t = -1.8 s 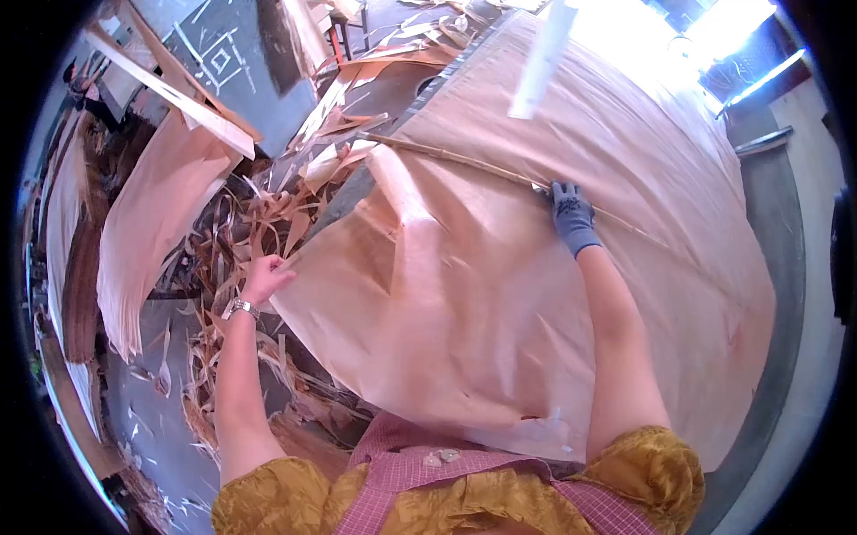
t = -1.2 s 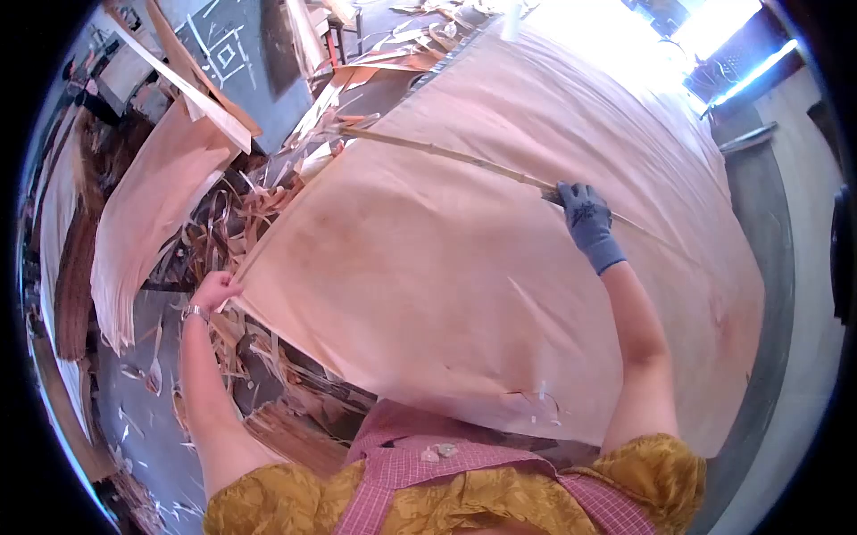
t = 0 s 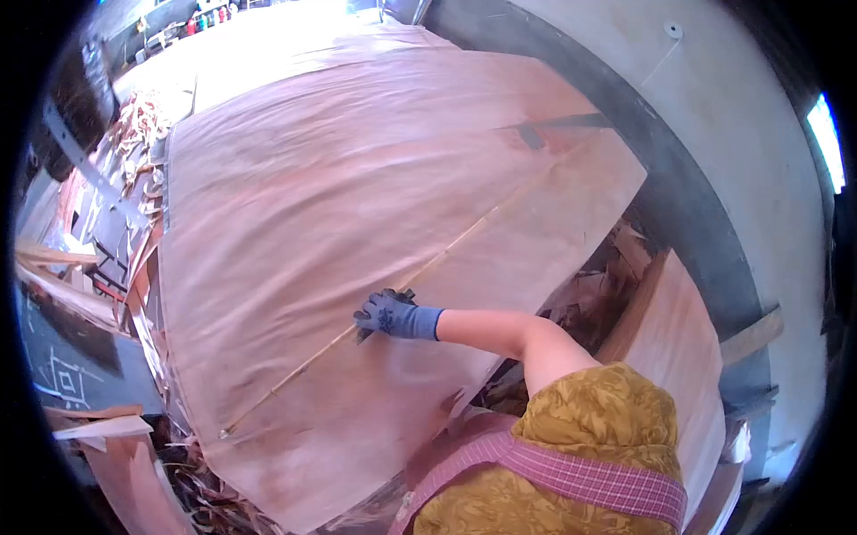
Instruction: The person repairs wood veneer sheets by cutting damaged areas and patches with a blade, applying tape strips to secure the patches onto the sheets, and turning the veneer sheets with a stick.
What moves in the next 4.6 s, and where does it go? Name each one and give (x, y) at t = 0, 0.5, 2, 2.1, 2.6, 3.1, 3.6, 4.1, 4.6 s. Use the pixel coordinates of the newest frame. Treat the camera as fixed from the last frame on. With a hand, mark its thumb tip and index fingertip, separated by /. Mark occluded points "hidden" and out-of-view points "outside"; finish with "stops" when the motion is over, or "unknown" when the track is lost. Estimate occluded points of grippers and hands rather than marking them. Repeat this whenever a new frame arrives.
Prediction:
thin bamboo stick: (383, 306) (590, 137) stops
small black utility knife: (363, 333) (483, 354) hidden hidden (560, 311) (629, 297) (717, 255) (728, 229) (643, 165)
long veneer offcut: hidden hidden (568, 292) (568, 292) (562, 296) (624, 275) (678, 257) (669, 238) (632, 166)
left hand: (257, 497)/(250, 495) (303, 486)/(291, 481) (592, 219)/(582, 202) (591, 220)/(582, 203) unknown
right hand: (374, 327)/(363, 320) (489, 350)/(477, 339) (538, 314)/(539, 318) (534, 311)/(540, 318) (558, 304)/(556, 310) (628, 296)/(627, 297) (721, 257)/(719, 253) (731, 231)/(729, 228) (644, 168)/(642, 165)

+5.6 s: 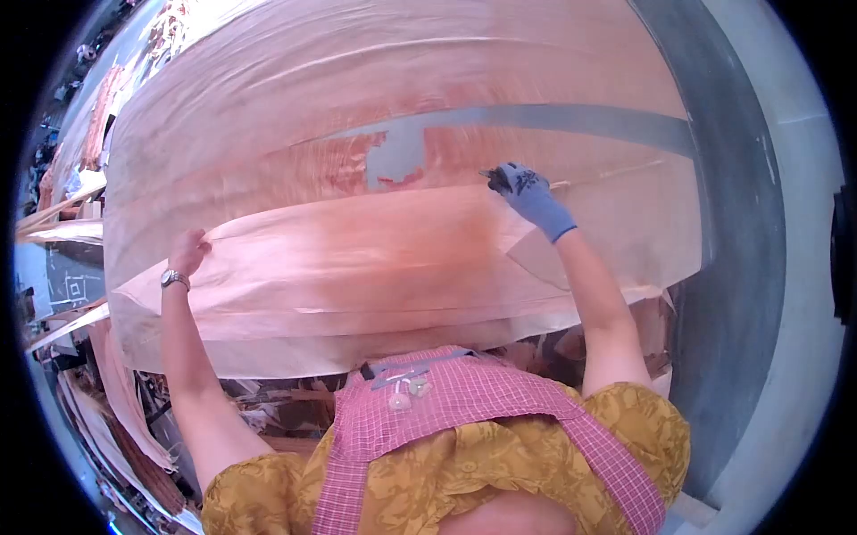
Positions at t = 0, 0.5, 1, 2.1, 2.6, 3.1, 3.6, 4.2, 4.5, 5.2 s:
small black utility knife: (495, 178) (465, 131) (456, 131) (488, 176) (493, 159) (460, 128) (330, 170) (333, 183) (329, 186) (368, 228)
long veneer offcut: (368, 261) (361, 219) (358, 221) (363, 233) (360, 229) (358, 230) (329, 238) stops
left hand: (206, 245)/(201, 243) (214, 192)/(213, 194) (221, 188)/(220, 187) (217, 188)/(215, 186) (215, 185)/(215, 187) (313, 176)/(300, 157) (295, 184)/(293, 160) (294, 187)/(291, 160) (310, 190)/(305, 169) (328, 199)/(322, 168)
right hand: (493, 184)/(501, 177) (463, 136)/(467, 127) (461, 137)/(463, 126) (495, 181)/(492, 152) (490, 161)/(498, 135) (462, 140)/(461, 122) (339, 168)/(341, 162) (344, 192)/(347, 183) (342, 197)/(343, 185) (379, 242)/(383, 227)

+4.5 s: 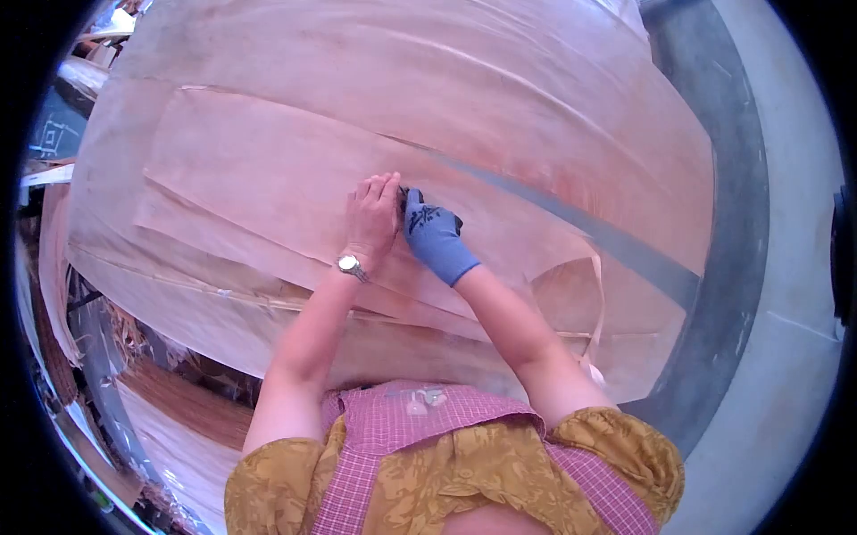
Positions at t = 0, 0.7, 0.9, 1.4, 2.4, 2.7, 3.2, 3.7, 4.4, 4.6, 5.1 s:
small black utility knife: (403, 195) (423, 262) (429, 270) (478, 266) (613, 211) (592, 278) (499, 330) (464, 333) (364, 430) (364, 439) (395, 485)
long veneer offcut: (335, 221) (335, 221) (335, 221) (335, 221) (335, 221) (355, 214) (344, 211) (325, 191) (244, 223) (238, 220) (308, 282)
small curved veneer patch: hidden hidden hidden hidden hidden hidden hidden hidden (500, 233) (501, 238) (482, 223)
left hand: (385, 193)/(392, 167) (402, 216)/(418, 182) (405, 215)/(416, 181) (457, 244)/(460, 204) (462, 247)/(467, 206) (464, 249)/(468, 209) (460, 247)/(460, 210) (464, 254)/(462, 219) (466, 251)/(464, 218) (467, 253)/(469, 213) (370, 326)/(381, 289)
right hand: (412, 216)/(418, 202) (429, 284)/(438, 268) (436, 288)/(443, 271) (496, 273)/(494, 265) (617, 214)/(618, 210) (587, 283)/(592, 272) (497, 336)/(509, 318) (466, 339)/(475, 323) (371, 428)/(367, 421) (373, 433)/(367, 423) (407, 482)/(400, 472)

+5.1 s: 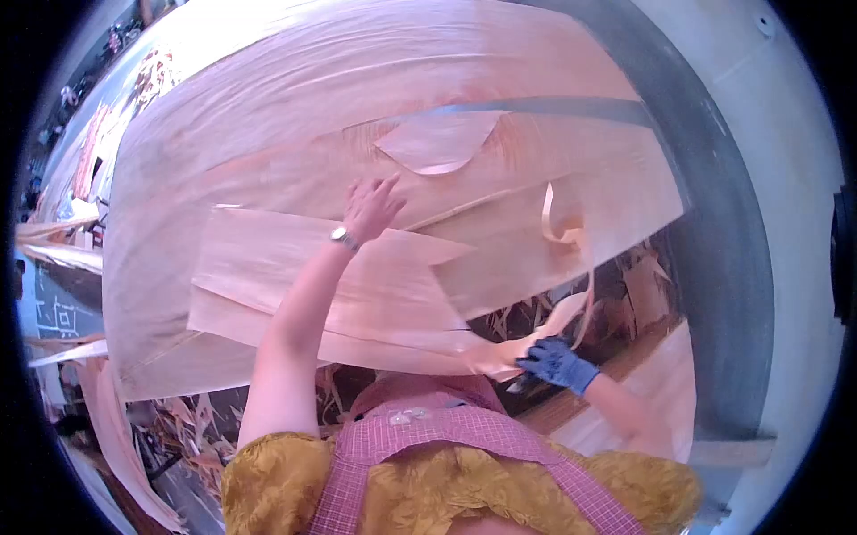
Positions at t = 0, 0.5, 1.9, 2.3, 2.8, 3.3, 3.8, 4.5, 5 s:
small black utility knife: (524, 381) (599, 361) hidden (50, 369) (151, 352) (363, 286) (450, 151) (443, 130) (529, 132)
long veneer offcut: (355, 294) (484, 325) (493, 343) (493, 343) (493, 343) (493, 343) hidden hidden hidden
white tape strip: hidden hidden (56, 352) (44, 358) (150, 401) (339, 294) (418, 157) (431, 137) (509, 133)
left hand: (400, 202)/(393, 176) (253, 355)/(244, 336) (87, 364)/(92, 355) unknown
right hand: (531, 369)/(519, 363) (577, 372)/(584, 365) unknown

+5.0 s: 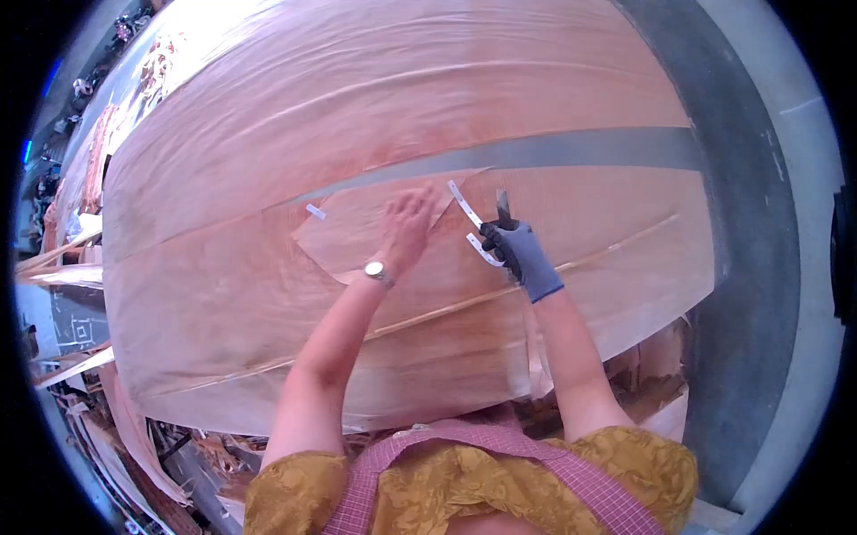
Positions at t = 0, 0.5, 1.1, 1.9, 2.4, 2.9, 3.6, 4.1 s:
small black utility knife: (503, 211) (499, 199) (411, 272) (284, 219) (344, 249) (379, 261) (475, 238) (342, 175)
white tape strip: (470, 214) (491, 211) (385, 295) (304, 272) (308, 273) (358, 278) (415, 236) hidden
left hand: (427, 217)/(433, 192) (455, 220)/(458, 196) (365, 297)/(362, 270) (291, 262)/(274, 244) (304, 257)/(297, 236) (334, 305)/(333, 283) (443, 269)/(438, 234) (389, 271)/(389, 250)
right hand: (486, 226)/(485, 231) (507, 205)/(518, 201) (397, 290)/(398, 296) (284, 234)/(297, 224) (331, 266)/(334, 274) (371, 274)/(389, 276) (462, 251)/(463, 259) (334, 197)/(339, 195)

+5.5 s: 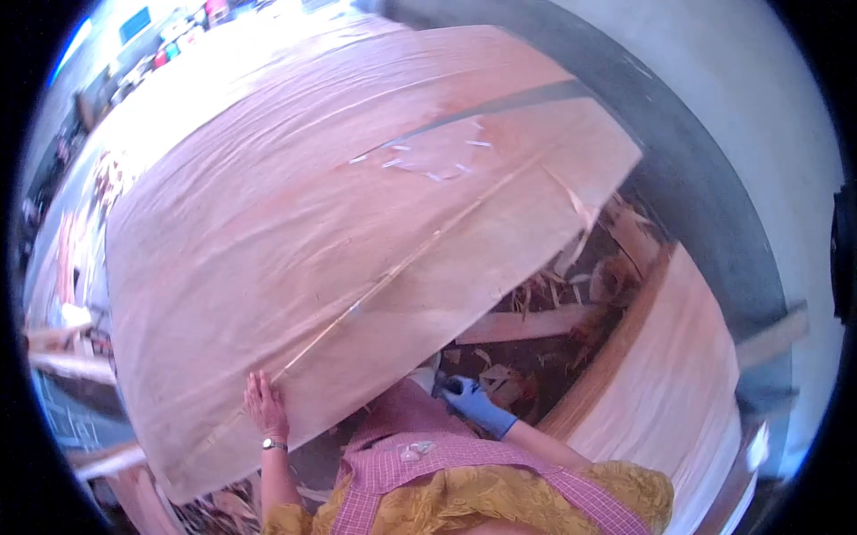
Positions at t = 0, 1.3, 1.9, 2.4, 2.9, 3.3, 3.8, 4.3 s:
thin bamboo stick: (388, 278) (129, 392) (91, 382) (100, 332) (91, 336) (89, 324) (95, 266) hidden
small black utility knife: (449, 385) (202, 530) (173, 505) (137, 473) (134, 467) (131, 462) (128, 456) (147, 475)
large veneer sheet: (368, 227) (368, 227) (368, 227) (368, 227) (161, 344) (155, 374) (104, 398) (139, 405)
left hand: (274, 390)/(262, 373) (99, 360)/(106, 363) (95, 382)/(101, 385) (74, 314)/(82, 312) (120, 331)/(115, 310) (111, 333)/(112, 326) (68, 347)/(71, 345) (93, 326)/(96, 326)
right hand: (440, 390)/(441, 386) (196, 532)/(193, 521) (171, 510)/(174, 504) (133, 471)/(138, 468) (117, 443)/(125, 439) (109, 432)/(117, 430) (124, 452)/(130, 457) (143, 471)/(152, 480)

